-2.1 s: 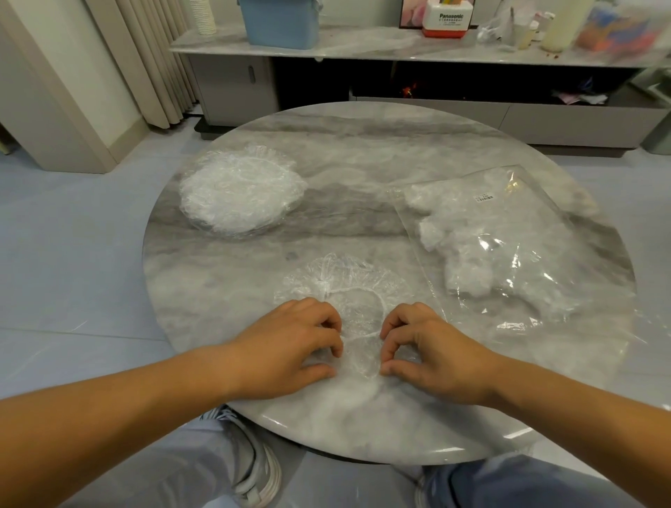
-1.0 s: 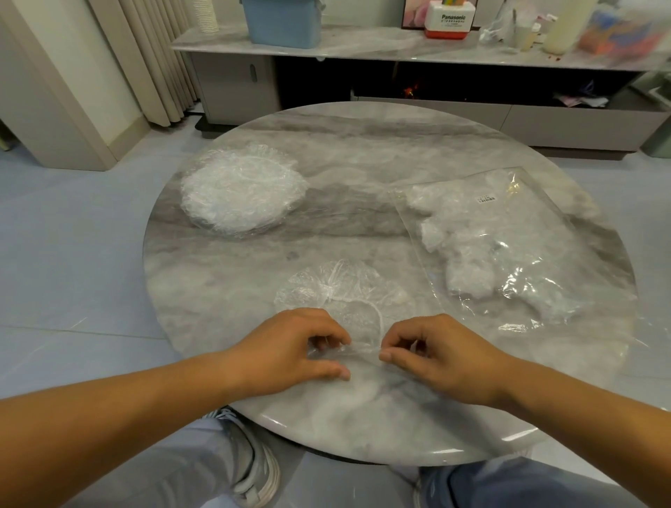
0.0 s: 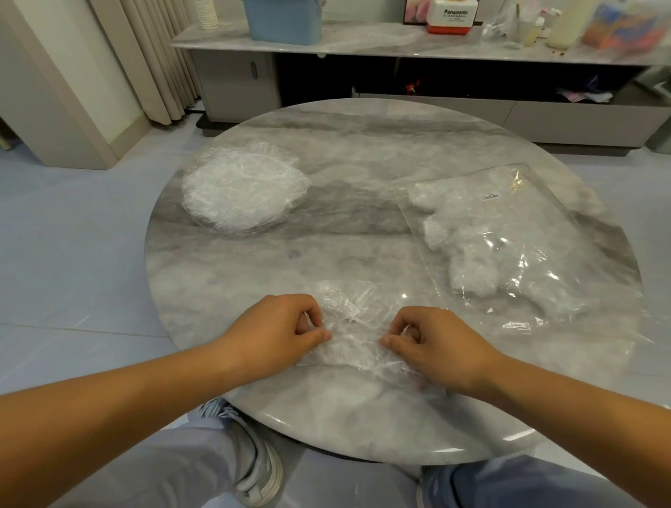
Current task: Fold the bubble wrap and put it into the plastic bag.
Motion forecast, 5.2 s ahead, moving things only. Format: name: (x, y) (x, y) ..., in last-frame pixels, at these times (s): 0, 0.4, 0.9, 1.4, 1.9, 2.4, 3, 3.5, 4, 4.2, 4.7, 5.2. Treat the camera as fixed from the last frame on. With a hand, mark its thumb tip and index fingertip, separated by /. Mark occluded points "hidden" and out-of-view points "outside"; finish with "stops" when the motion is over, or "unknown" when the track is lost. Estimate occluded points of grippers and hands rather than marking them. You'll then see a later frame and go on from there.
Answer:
clear crinkled plastic wrap: (354, 333) (357, 329) (363, 330) (365, 349) (361, 347) (356, 344) (339, 342) (351, 342) (375, 349) (377, 346) (399, 353) (398, 352)
left hand: (329, 330)/(320, 331) (329, 326)/(316, 318) (346, 309)/(303, 268) (335, 274)/(332, 303) (328, 324)/(314, 310) (335, 345)/(311, 307) (325, 326)/(309, 321) (348, 325)/(341, 324) (355, 308)/(364, 330) (356, 312)/(366, 328) (360, 306)/(367, 333) (358, 306)/(368, 332)
right hand: (380, 336)/(392, 343) (383, 339)/(394, 321) (390, 303)/(406, 269) (407, 278)/(392, 309) (403, 284)/(397, 346) (385, 310)/(404, 356) (368, 394)/(352, 363) (362, 406)/(343, 360) (392, 373)/(370, 343) (384, 388)/(365, 357) (411, 307)/(406, 304) (403, 331)/(420, 332)

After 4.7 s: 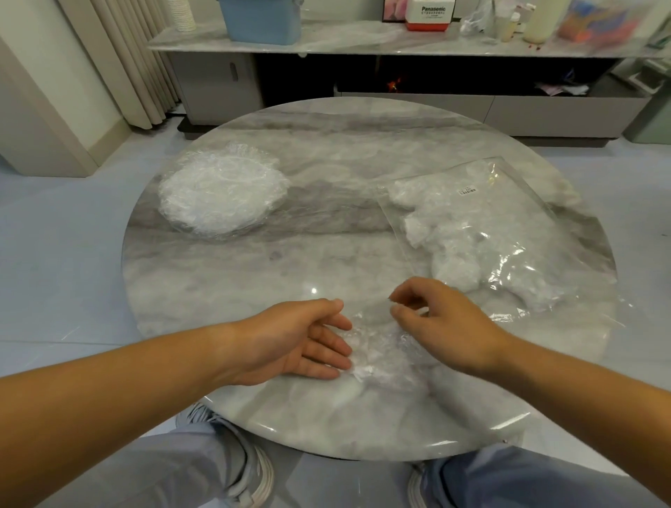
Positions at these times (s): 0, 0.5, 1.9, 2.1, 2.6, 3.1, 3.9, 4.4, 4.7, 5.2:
clear crinkled plastic wrap: (380, 351) (379, 350) (354, 337) (371, 326) (471, 279) (541, 317) (491, 281) hidden hidden hidden
left hand: (339, 306)/(348, 332) (337, 305)/(349, 331) (335, 326)/(341, 338) (355, 311)/(362, 308) (429, 270)/(411, 290) (515, 342)/(501, 281) (507, 352)/(495, 287) (499, 356)/(495, 286) (486, 365)/(488, 297) (462, 369)/(477, 312)
right hand: (390, 304)/(385, 301) (383, 328)/(400, 328) (354, 341)/(352, 317) (370, 304)/(396, 292) (471, 266)/(480, 278) (533, 321)/(559, 331) (470, 294)/(476, 285) (492, 307)/(467, 291) (512, 239)/(455, 267) (541, 270)/(509, 283)

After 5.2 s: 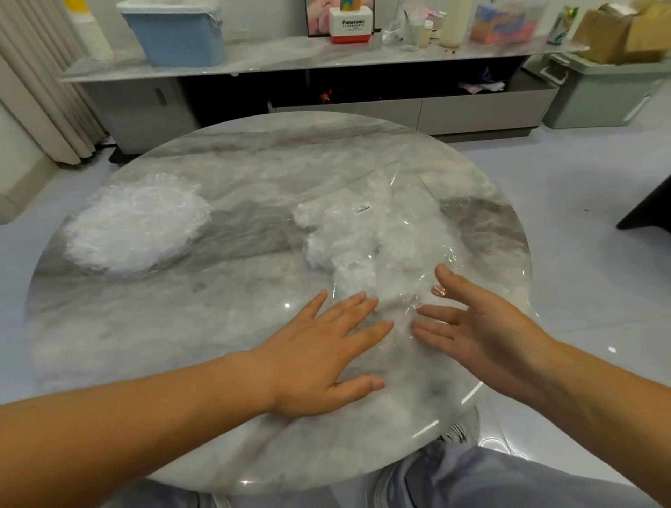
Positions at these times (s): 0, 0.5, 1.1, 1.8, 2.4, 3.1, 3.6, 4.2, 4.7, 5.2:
clear crinkled plastic wrap: hidden hidden (115, 222) (125, 221) (222, 335) (241, 346) (240, 341) (248, 352) (244, 346) (244, 360)
left hand: (378, 378)/(393, 317) (247, 284)/(241, 259) (166, 277)/(150, 280) (172, 251)/(161, 239) (227, 438)/(250, 407) (227, 417)/(241, 383) (228, 388)/(237, 388) (225, 361)/(218, 365) (237, 350)/(211, 291) (218, 310)/(226, 297)
right hand: (433, 271)/(422, 283) (285, 309)/(288, 298) (258, 293)/(274, 279) (263, 304)/(273, 294) (274, 415)/(255, 350) (280, 401)/(290, 401) (264, 396)/(276, 391) (275, 346)/(289, 359) (256, 315)/(274, 265) (260, 302)/(270, 333)

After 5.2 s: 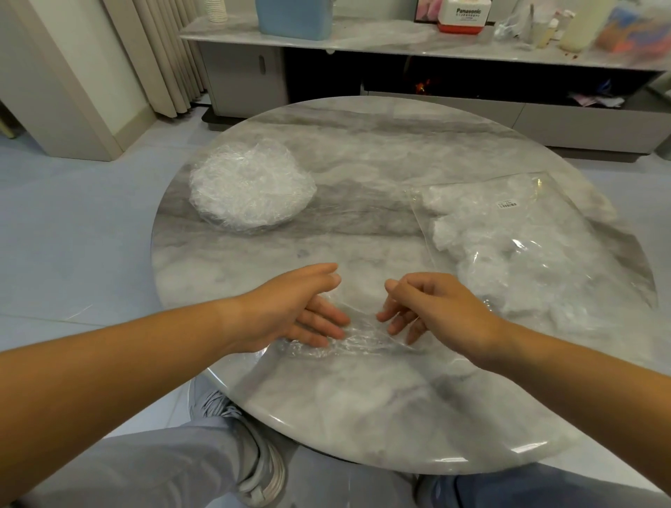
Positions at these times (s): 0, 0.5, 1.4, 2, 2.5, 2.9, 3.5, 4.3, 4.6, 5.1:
clear crinkled plastic wrap: (356, 333) (354, 334) (336, 337) (365, 329) (381, 330) (379, 334) (360, 337) (468, 289) (604, 287) (580, 326)
left hand: (340, 280)/(338, 269) (356, 295)/(320, 309) (334, 339)/(302, 319) (347, 313)/(348, 307) (348, 295)/(360, 322) (354, 264)/(367, 317) (355, 313)/(338, 307) (466, 270)/(455, 266) (556, 298)/(544, 314) (569, 351)/(551, 293)
right hand: (386, 281)/(386, 313) (389, 351)/(398, 363) (367, 378)/(358, 342) (366, 393)/(347, 347) (396, 310)/(403, 283) (382, 308)/(390, 313) (366, 391)/(350, 361) (496, 268)/(460, 293) (652, 234)/(597, 281) (642, 279)/(562, 327)

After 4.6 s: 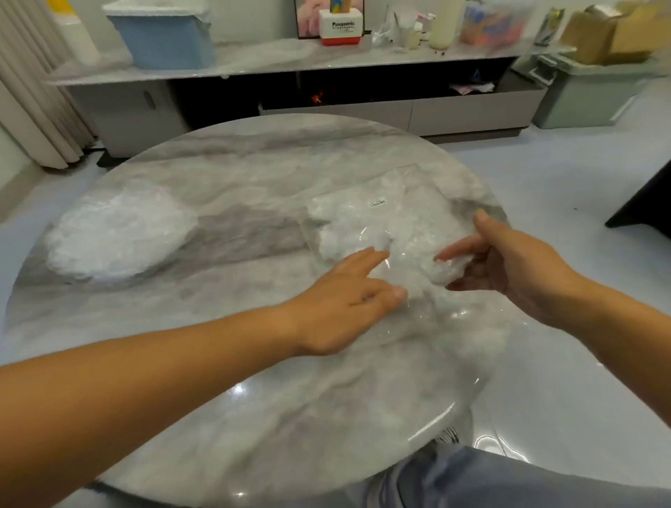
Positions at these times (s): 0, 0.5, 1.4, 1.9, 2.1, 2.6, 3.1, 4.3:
clear crinkled plastic wrap: (446, 268) (442, 307) (416, 275) hidden hidden hidden hidden hidden
clear plastic bag: (398, 246) (403, 245) (390, 244) (382, 244) (377, 241) (383, 247) stops
left hand: (402, 289)/(407, 304) (424, 336)/(417, 280) (409, 354)/(408, 297) (418, 363)/(420, 300) (407, 351)/(410, 294) (394, 346)/(405, 297) (172, 267)/(170, 254) (178, 311)/(200, 281)
right hand: (470, 213)/(438, 264) (475, 253)/(435, 310) (456, 235)/(408, 263) (455, 221)/(402, 253) (444, 222)/(400, 253) (464, 252)/(442, 304) (245, 240)/(242, 267) (221, 273)/(234, 279)

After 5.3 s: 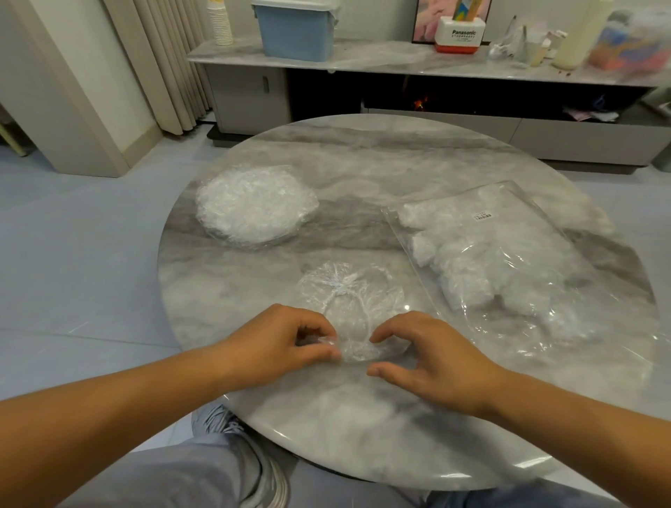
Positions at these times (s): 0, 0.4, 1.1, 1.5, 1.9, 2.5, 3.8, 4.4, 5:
clear crinkled plastic wrap: (349, 309) (349, 332) (337, 316) (337, 321) (337, 339) (333, 336) (355, 340) (373, 348) (359, 359)
left hand: (340, 353)/(338, 346) (333, 320)/(323, 335) (331, 313)/(319, 273) (314, 286)/(312, 287) (317, 303)/(296, 307) (320, 338)/(291, 291) (334, 318)/(341, 328) (342, 308)/(355, 333) (345, 312)/(357, 328)
right hand: (368, 368)/(368, 340) (374, 325)/(390, 352) (352, 329)/(342, 307) (363, 273)/(358, 285) (372, 296)/(373, 333) (358, 328)/(358, 337) (371, 360)/(364, 345) (382, 339)/(398, 341) (363, 349)/(348, 353)

